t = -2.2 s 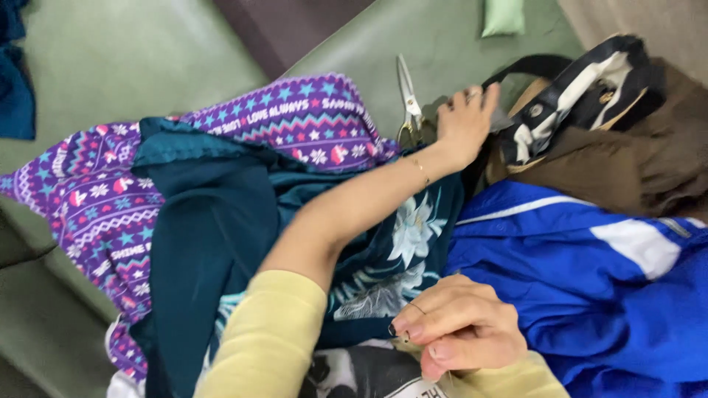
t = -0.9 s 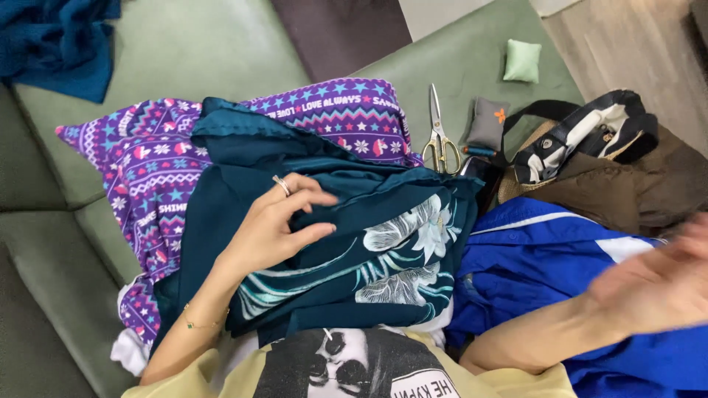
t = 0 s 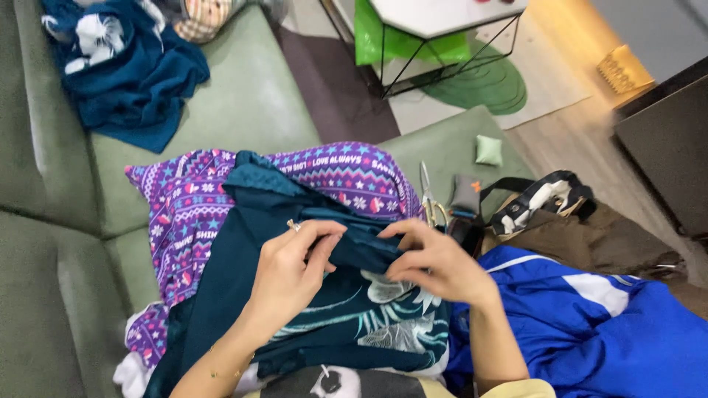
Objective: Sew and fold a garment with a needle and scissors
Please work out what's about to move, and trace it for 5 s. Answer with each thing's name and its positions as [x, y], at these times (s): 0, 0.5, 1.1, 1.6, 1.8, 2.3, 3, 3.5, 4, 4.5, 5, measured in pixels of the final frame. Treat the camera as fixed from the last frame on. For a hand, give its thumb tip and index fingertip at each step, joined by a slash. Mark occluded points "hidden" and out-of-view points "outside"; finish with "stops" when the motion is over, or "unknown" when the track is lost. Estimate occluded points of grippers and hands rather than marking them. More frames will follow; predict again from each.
dark teal garment with floral embroidery: [332, 271] [332, 289] [328, 278] [327, 279] [326, 276] [319, 274] stops
sewing needle with thread: hidden hidden hidden [382, 208] [378, 207] [378, 205] [375, 203] [359, 210] [338, 215] stops
left hand: [328, 238]/[343, 236] [322, 269]/[332, 257] [328, 212]/[340, 205] [323, 212]/[340, 200] [318, 211]/[333, 200] [300, 193]/[303, 193] [323, 210]/[342, 201] [322, 213]/[324, 198] [313, 206]/[317, 201] [317, 205]/[319, 198] [311, 202]/[317, 201]
right hand: [394, 268]/[390, 276] [381, 296]/[379, 301] [420, 191]/[421, 192] [387, 206]/[389, 200] [383, 202]/[383, 202] [388, 198]/[384, 197] [387, 199]/[386, 200] [367, 211]/[374, 207] [351, 220]/[368, 209] stops

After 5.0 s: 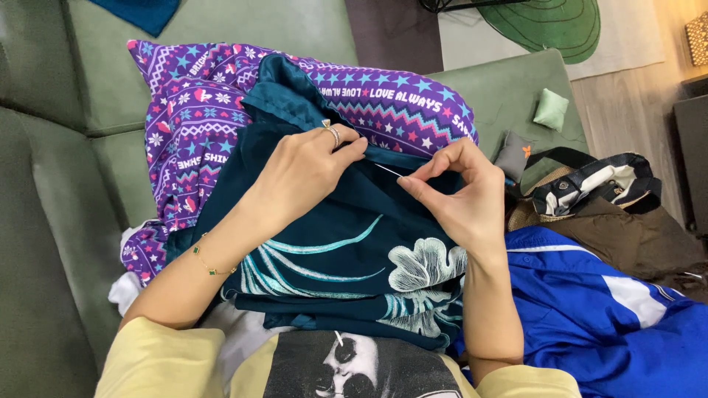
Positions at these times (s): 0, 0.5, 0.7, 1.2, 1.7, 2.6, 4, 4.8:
dark teal garment with floral embroidery: [334, 221] [334, 224] [335, 223] [334, 218] [338, 215] [338, 217] [343, 219] [367, 229]
sewing needle with thread: [388, 170] [392, 159] [414, 162] [437, 167] [443, 168] [420, 154] [427, 174] [442, 208]
left hand: [353, 146]/[359, 145] [362, 142]/[360, 147] [360, 143]/[368, 144] [368, 137]/[384, 135] [393, 140]/[389, 134] [379, 141]/[375, 144] [408, 182]/[411, 182] [425, 206]/[432, 206]
right hand: [402, 180]/[432, 176] [398, 164]/[425, 182] [419, 164]/[434, 199] [444, 170]/[443, 205] [451, 168]/[460, 174] [447, 153]/[429, 153] [449, 170]/[450, 171] [460, 210]/[482, 219]

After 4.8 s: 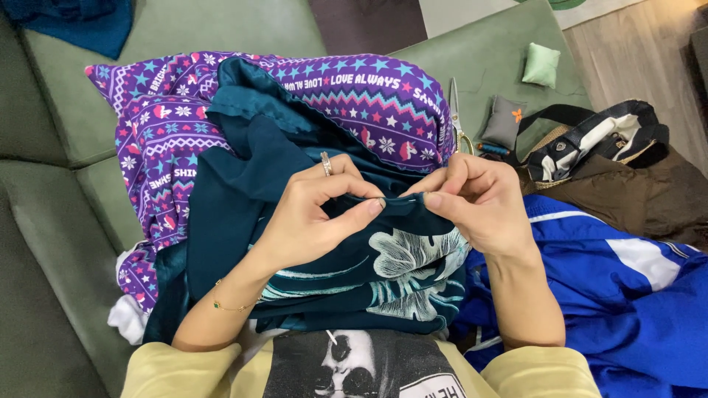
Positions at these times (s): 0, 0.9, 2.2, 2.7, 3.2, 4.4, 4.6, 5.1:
dark teal garment with floral embroidery: [321, 232] [332, 214] [334, 205] [336, 219] [335, 229] [332, 233] [331, 233] [330, 226]
sewing needle with thread: [400, 199] [434, 139] [431, 136] [432, 138] [417, 167] [406, 178] [408, 182] [420, 152]
left hand: [377, 201]/[384, 199] [381, 129]/[386, 110] [399, 112]/[390, 106] [415, 148]/[407, 149] [394, 163]/[390, 167] [392, 180]/[399, 184] [388, 184]/[397, 188] [369, 150]/[392, 138]
right hand: [419, 198]/[444, 205] [445, 142]/[463, 152] [444, 141]/[463, 146] [436, 143]/[447, 157] [440, 168]/[459, 179] [426, 180]/[441, 194] [429, 181]/[452, 196] [440, 153]/[457, 163]

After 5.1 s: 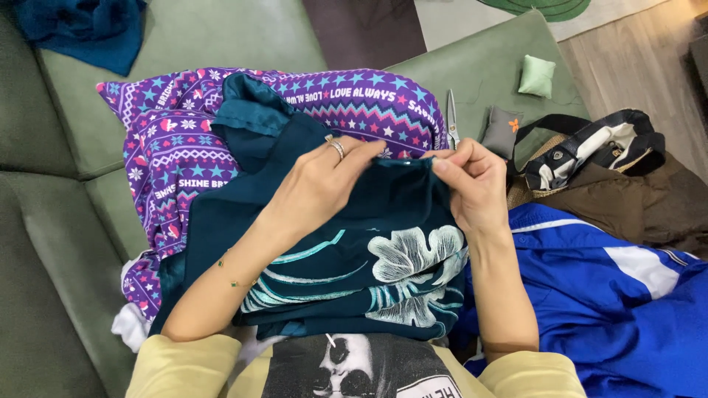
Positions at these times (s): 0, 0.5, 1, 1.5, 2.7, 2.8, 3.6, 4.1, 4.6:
dark teal garment with floral embroidery: [326, 232] [329, 223] [330, 219] [327, 218] [320, 233] [320, 233] [316, 243] [311, 238] [313, 248]
sewing needle with thread: [415, 160] [430, 144] [431, 141] [431, 137] [404, 160] [395, 165] [387, 183] [386, 202] [391, 191]
left hand: [363, 158]/[385, 147] [383, 140]/[385, 121] [370, 129]/[377, 124] [374, 123]/[386, 121] [394, 168]/[388, 167] [382, 170]/[376, 171] [372, 190]/[380, 192] [381, 194]/[387, 198] [383, 192]/[393, 195]
right hand: [433, 161]/[450, 171] [442, 146]/[459, 159] [444, 144]/[459, 157] [442, 142]/[456, 154] [409, 160]/[420, 174] [417, 167]/[429, 179] [413, 184]/[428, 192] [404, 182]/[402, 178] [395, 189]/[396, 188]

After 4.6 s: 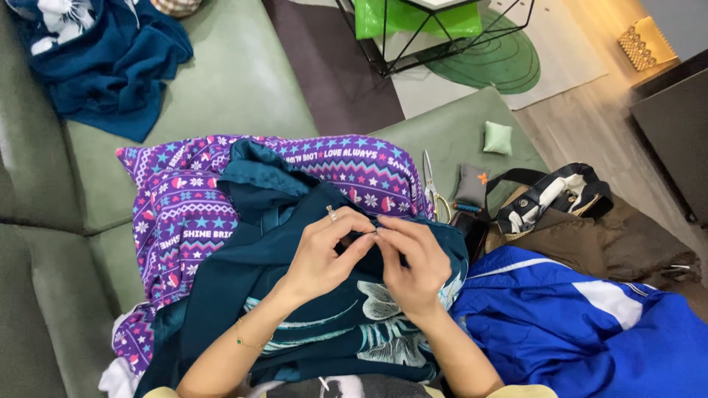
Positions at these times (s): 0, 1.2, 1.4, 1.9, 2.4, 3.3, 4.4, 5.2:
dark teal garment with floral embroidery: [310, 282] [311, 272] [309, 274] [310, 272] [310, 275] [312, 293] [330, 264] [328, 261]
sewing needle with thread: [376, 230] [384, 323] [385, 342] hidden hidden hidden hidden hidden
left hand: [370, 231]/[378, 234] [349, 240]/[349, 224] [343, 247]/[346, 236] [335, 259]/[338, 249] [325, 253]/[331, 246] [374, 270]/[385, 265] [344, 176]/[358, 174] [338, 205]/[364, 202]
right hand: [379, 228]/[380, 227] [425, 349]/[430, 349] [424, 383]/[428, 373] outside outside/[509, 387] [422, 280]/[425, 285] [427, 184]/[430, 184] [402, 226]/[403, 228]

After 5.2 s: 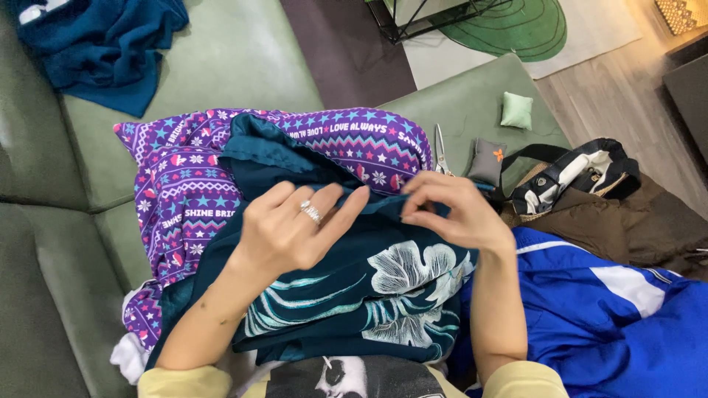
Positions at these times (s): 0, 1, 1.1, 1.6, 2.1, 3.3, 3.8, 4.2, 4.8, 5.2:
sewing needle with thread: hidden hidden hidden [390, 170] [374, 178] [401, 173] [385, 173] [384, 169] [371, 165] [361, 161]
left hand: [336, 196]/[365, 192] [345, 172]/[352, 168] [342, 172]/[352, 167] [326, 177]/[340, 163] [333, 172]/[335, 164] [337, 165]/[350, 160] [359, 159]/[352, 154] [354, 158]/[347, 159] stops
right hand: [407, 216]/[409, 218] [423, 165]/[427, 168] [416, 166]/[422, 168] [400, 168]/[399, 166] [388, 174]/[386, 174] [408, 176]/[418, 205] [401, 171]/[401, 171] [407, 164]/[395, 164] [397, 161]/[382, 165] [384, 158]/[372, 162]

